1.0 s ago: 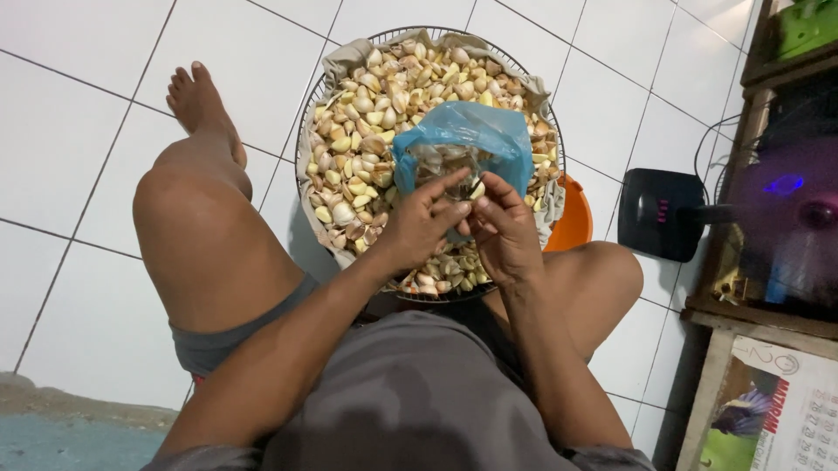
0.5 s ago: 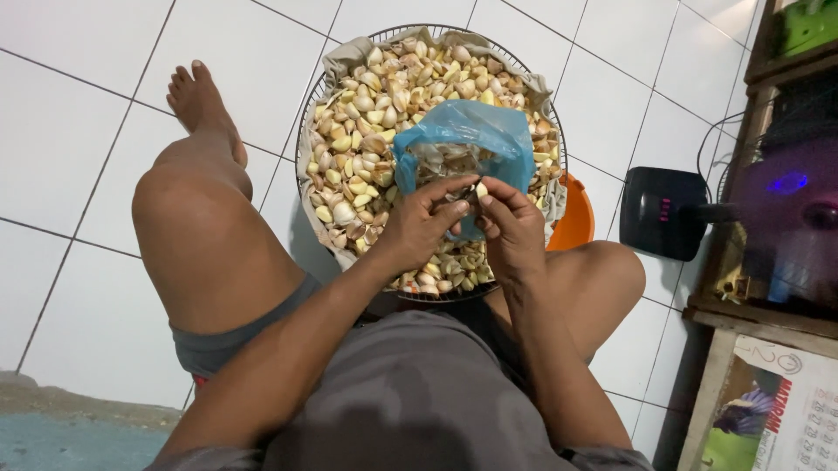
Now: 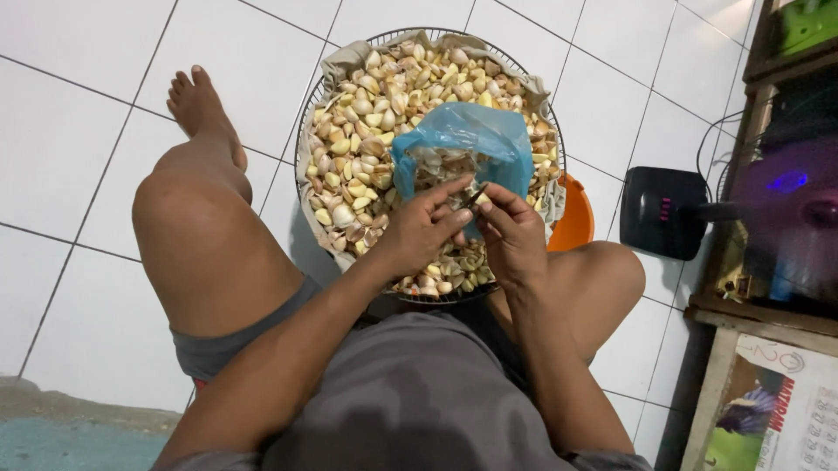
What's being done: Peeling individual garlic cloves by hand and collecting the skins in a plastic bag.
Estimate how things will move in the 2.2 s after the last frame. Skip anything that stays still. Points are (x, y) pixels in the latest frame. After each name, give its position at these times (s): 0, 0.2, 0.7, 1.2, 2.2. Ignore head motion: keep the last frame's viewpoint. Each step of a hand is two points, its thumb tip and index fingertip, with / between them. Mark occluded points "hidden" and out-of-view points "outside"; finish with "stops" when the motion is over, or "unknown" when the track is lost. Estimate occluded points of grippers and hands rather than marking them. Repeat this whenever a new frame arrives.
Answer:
small knife: (470, 200) (466, 201) (451, 181) (453, 188) (477, 215)
pale yellow garlic clove: (482, 199) (483, 197) (482, 206) (578, 226) hidden
left hand: (464, 214)/(468, 182) (463, 213)/(474, 184) (446, 194)/(447, 165) (453, 196)/(464, 164) (475, 233)/(489, 188)
right hand: (484, 207)/(488, 188) (485, 207)/(495, 184) (479, 216)/(496, 187) (579, 232)/(589, 211) (531, 202)/(523, 195)

